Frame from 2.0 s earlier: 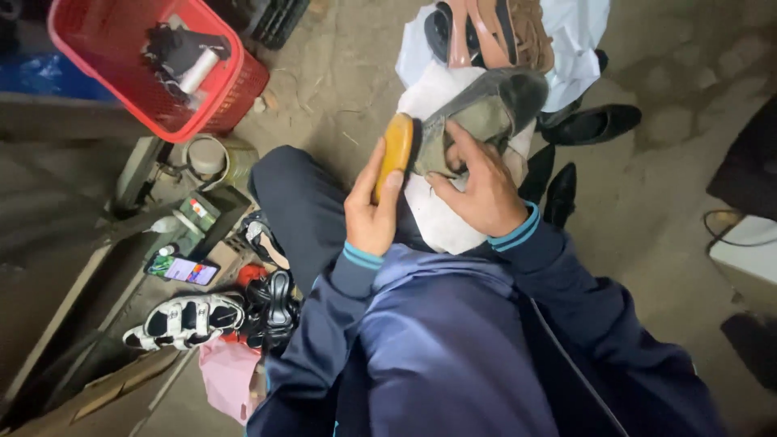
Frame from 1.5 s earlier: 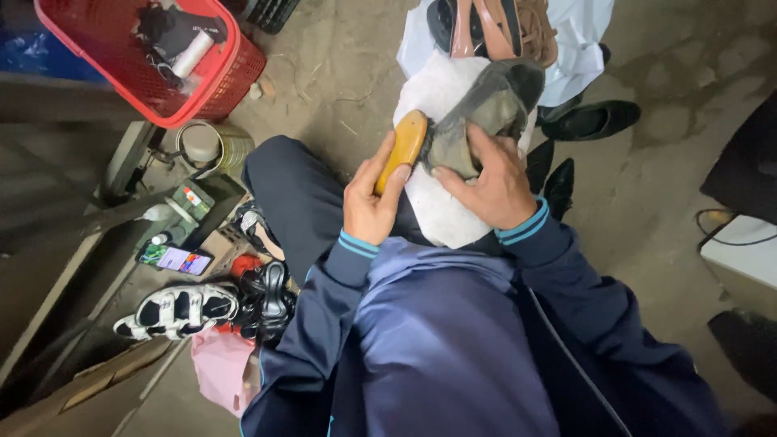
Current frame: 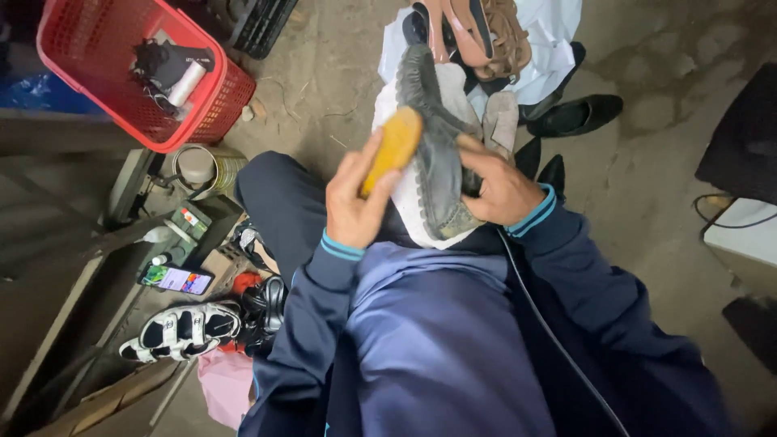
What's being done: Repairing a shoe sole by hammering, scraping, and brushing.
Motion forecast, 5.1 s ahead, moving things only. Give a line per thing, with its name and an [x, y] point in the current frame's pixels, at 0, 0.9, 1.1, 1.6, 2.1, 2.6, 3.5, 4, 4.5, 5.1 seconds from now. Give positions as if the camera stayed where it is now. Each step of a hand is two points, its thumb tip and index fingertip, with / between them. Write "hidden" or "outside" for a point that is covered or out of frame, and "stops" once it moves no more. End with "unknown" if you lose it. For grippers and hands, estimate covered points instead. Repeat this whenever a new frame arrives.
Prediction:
yellow wooden shoe brush: [393, 148] [431, 162] [414, 147] [398, 129] [408, 95] [430, 96] [405, 61] [407, 97] [380, 66] [408, 123]
black leather loafer: [437, 146] [441, 109] [443, 111] [433, 110] [437, 113] [430, 97] [432, 110] [443, 123] [446, 134] [461, 137]
left hand: [394, 173]/[378, 133] [430, 193]/[421, 144] [413, 172]/[405, 133] [401, 150]/[390, 119] [409, 118]/[398, 88] [430, 116]/[424, 74] [405, 86]/[395, 45] [413, 123]/[398, 80] [385, 94]/[366, 47] [413, 155]/[401, 126]
right hand: [445, 188]/[423, 166] [453, 152]/[441, 149] [444, 152]/[435, 149] [434, 157]/[433, 157] [430, 157]/[431, 154] [424, 149]/[426, 152] [428, 158]/[428, 152] [453, 139]/[459, 150] [447, 190]/[445, 147] [472, 128]/[467, 101]

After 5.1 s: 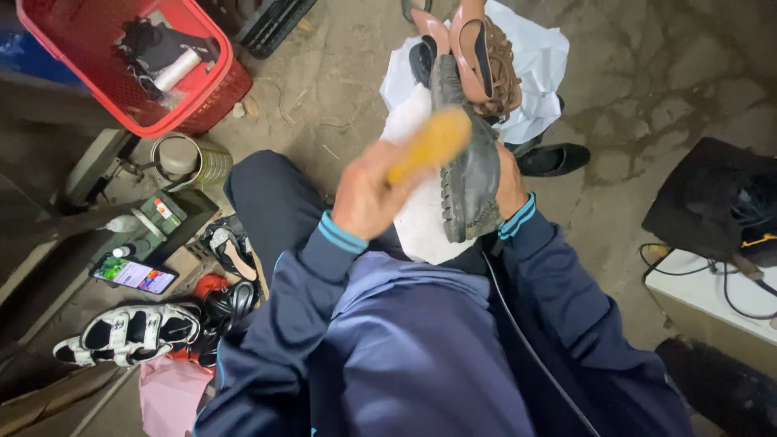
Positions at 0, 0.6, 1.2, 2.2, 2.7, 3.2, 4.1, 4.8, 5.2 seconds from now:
yellow wooden shoe brush: [430, 144] [455, 151] [417, 209] [452, 201] [397, 200] [419, 205] [419, 163] [405, 149] [434, 178]
black leather loafer: [469, 164] [493, 113] [504, 120] [492, 124] [524, 114] [446, 121] [455, 169] [457, 159] [449, 152]
left hand: [430, 175]/[422, 146] [451, 178]/[442, 131] [415, 230]/[410, 192] [453, 225]/[451, 191] [399, 222]/[385, 193] [419, 231]/[403, 192] [423, 188]/[412, 151] [407, 170]/[393, 134] [425, 190]/[419, 156]
right hand: [481, 158]/[477, 132] [496, 124]/[481, 106] [500, 126]/[488, 115] [456, 149]/[452, 147] [470, 145]/[471, 147] [441, 171]/[447, 175] [468, 210]/[457, 213] [481, 132]/[456, 136] [469, 133]/[449, 133]

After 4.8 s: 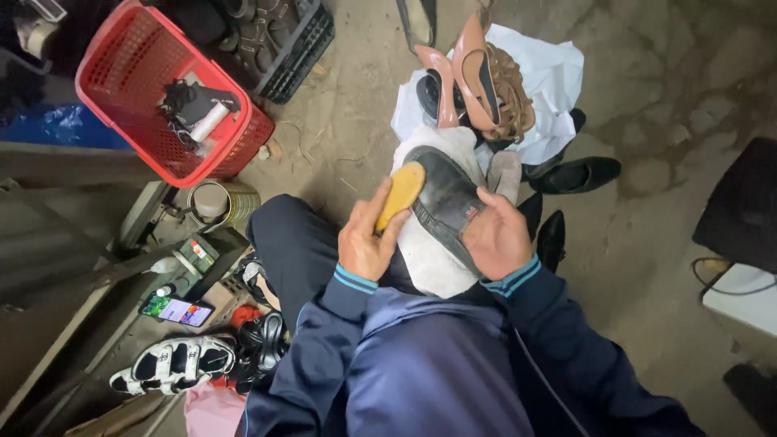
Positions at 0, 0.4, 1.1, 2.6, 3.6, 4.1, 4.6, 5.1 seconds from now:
yellow wooden shoe brush: [401, 195] [431, 221] [395, 179] [368, 142] [431, 234] [447, 231] [450, 259] [464, 298]
black leather loafer: [450, 204] [444, 195] [443, 201] [445, 204] [445, 197] [447, 203] [464, 234] [500, 301]
left hand: [405, 215]/[387, 182] [423, 233]/[415, 201] [399, 201]/[384, 167] [374, 162]/[354, 131] [442, 256]/[427, 218] [446, 257]/[438, 221] [450, 281]/[443, 247] [461, 321]/[454, 287]
right hand: [472, 177]/[448, 180] [462, 177]/[444, 176] [465, 173]/[445, 171] [485, 164]/[457, 165] [494, 169]/[451, 165] [498, 191]/[457, 181] [512, 219]/[464, 202] [549, 291]/[497, 258]

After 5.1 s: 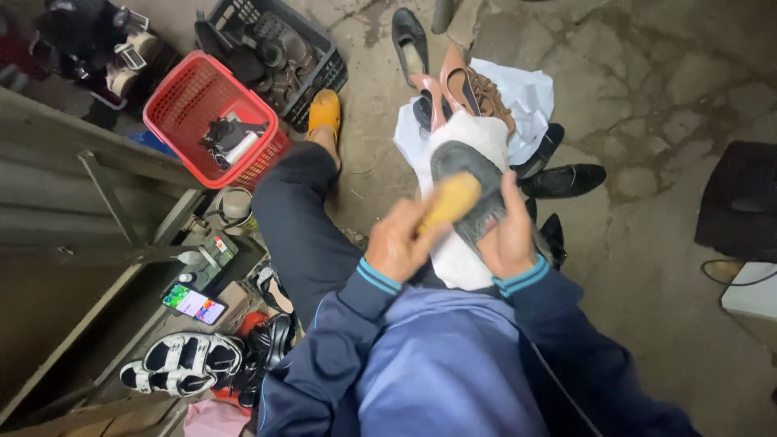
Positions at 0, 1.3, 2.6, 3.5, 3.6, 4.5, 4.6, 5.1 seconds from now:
yellow wooden shoe brush: [447, 204] [407, 135] [386, 133] [393, 150] [426, 184] [377, 137] [385, 141] [389, 138]
black leather loafer: [475, 192] [422, 120] [412, 122] [461, 174] [458, 167] [460, 170] [458, 159] [453, 153]
left hand: [446, 227]/[438, 194] [415, 154]/[398, 131] [393, 152]/[373, 125] [391, 168]/[381, 138] [426, 208]/[419, 169] [380, 155]/[367, 127] [388, 161]/[375, 133] [391, 160]/[380, 129]
right hand: [510, 167]/[470, 158] [440, 95]/[415, 103] [441, 93]/[414, 103] [435, 144]/[436, 150] [455, 168]/[458, 166] [402, 189]/[426, 155] [405, 182]/[427, 146] [405, 177]/[415, 139]

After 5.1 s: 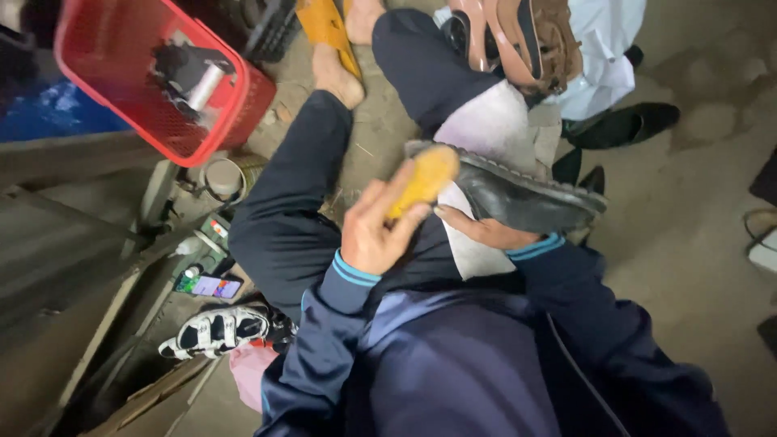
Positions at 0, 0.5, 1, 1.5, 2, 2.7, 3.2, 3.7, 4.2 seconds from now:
yellow wooden shoe brush: [422, 181] [372, 176] [348, 131] [474, 205] [474, 196] [466, 164] [473, 159] [456, 155] [417, 148]
black leather loafer: [510, 194] [502, 182] [433, 172] [485, 154] [487, 149] [486, 167] [477, 166] [489, 165] [494, 165]
left hand: [425, 210]/[410, 169] [376, 202]/[354, 156] [362, 163]/[326, 131] [482, 231]/[476, 185] [476, 223]/[469, 179] [464, 188]/[455, 154] [457, 176]/[450, 136] [452, 182]/[443, 142] [426, 175]/[408, 140]
right hand: [442, 220]/[456, 166] [478, 225]/[474, 197] [487, 140]/[434, 130] [535, 123]/[488, 121] [544, 123]/[486, 113] [544, 132]/[495, 121] [529, 138]/[480, 130] [540, 134]/[488, 120] [477, 189]/[482, 173]

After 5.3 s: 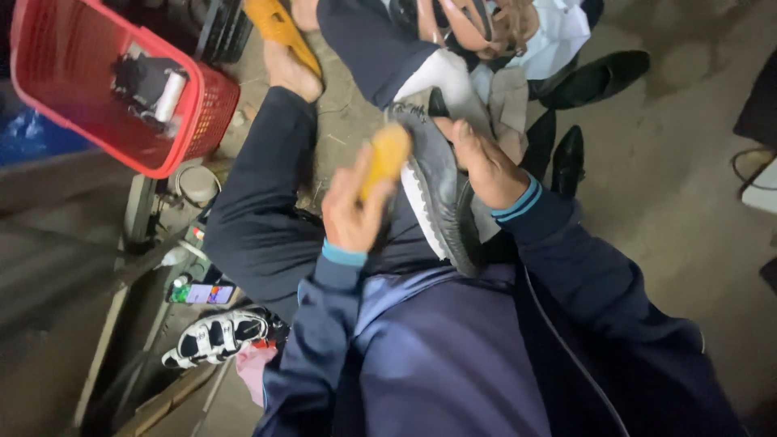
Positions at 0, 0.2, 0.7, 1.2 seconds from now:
yellow wooden shoe brush: [384, 160] [438, 192] [431, 176] [393, 150]
black leather loafer: [437, 185] [448, 186] [455, 194] [441, 194]
left hand: [393, 192]/[374, 158] [426, 205]/[412, 166] [421, 193]/[409, 162] [391, 168]/[370, 133]
right hand: [451, 126]/[433, 103] [478, 122]/[419, 123] [501, 107]/[426, 120] [439, 111]/[409, 113]

